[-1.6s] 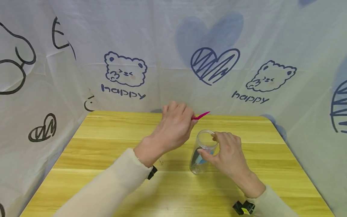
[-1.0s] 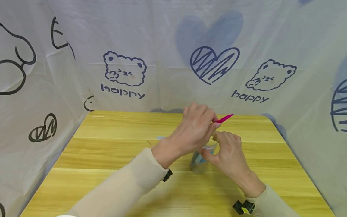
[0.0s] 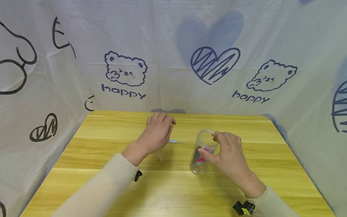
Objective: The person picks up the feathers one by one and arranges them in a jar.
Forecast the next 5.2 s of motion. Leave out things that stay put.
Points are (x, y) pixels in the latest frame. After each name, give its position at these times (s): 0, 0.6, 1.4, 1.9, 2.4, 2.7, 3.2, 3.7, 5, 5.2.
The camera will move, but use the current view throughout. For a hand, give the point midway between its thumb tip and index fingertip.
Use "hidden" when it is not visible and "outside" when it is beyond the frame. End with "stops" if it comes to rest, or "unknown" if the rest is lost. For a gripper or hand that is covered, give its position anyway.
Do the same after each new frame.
pale peach feather: (159, 157) (159, 157) (140, 143) (144, 143) (144, 143) (144, 143) (143, 142) (144, 139) (151, 136) (156, 134)
left hand: (172, 125) (147, 145) (138, 147) (139, 148) (142, 140) (140, 141) (137, 141) (139, 140) (147, 137) (151, 135)

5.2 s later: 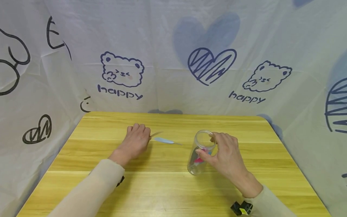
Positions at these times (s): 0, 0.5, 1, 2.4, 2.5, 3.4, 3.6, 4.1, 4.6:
pale peach feather: (153, 135) (157, 132) (160, 130) (175, 123) (177, 122) (191, 120) (196, 118) (208, 119) (225, 123)
left hand: (148, 136) (152, 134) (156, 131) (169, 125) (170, 125) (184, 121) (189, 121) (200, 121) (214, 127)

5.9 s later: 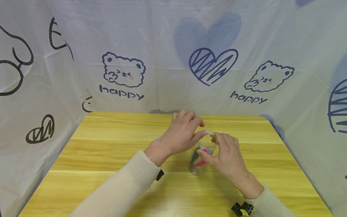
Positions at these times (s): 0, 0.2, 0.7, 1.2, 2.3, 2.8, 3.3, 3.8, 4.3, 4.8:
light blue feather: (168, 141) (168, 141) (168, 141) (164, 140) (153, 141) (141, 147) (141, 147) (144, 148) (144, 147) (152, 139)
left hand: (200, 129) (191, 126) (171, 137) (176, 147) (154, 154) (137, 142) (138, 150) (138, 148) (137, 148) (148, 138)

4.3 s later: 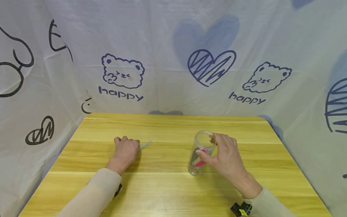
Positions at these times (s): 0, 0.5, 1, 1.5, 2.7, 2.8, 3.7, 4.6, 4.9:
light blue feather: (143, 146) (152, 139) (158, 133) (158, 133) (179, 121) (181, 121) (214, 122) (203, 152) (199, 161)
left hand: (137, 149) (147, 139) (153, 134) (153, 133) (172, 122) (174, 122) (205, 126) (204, 134) (200, 132)

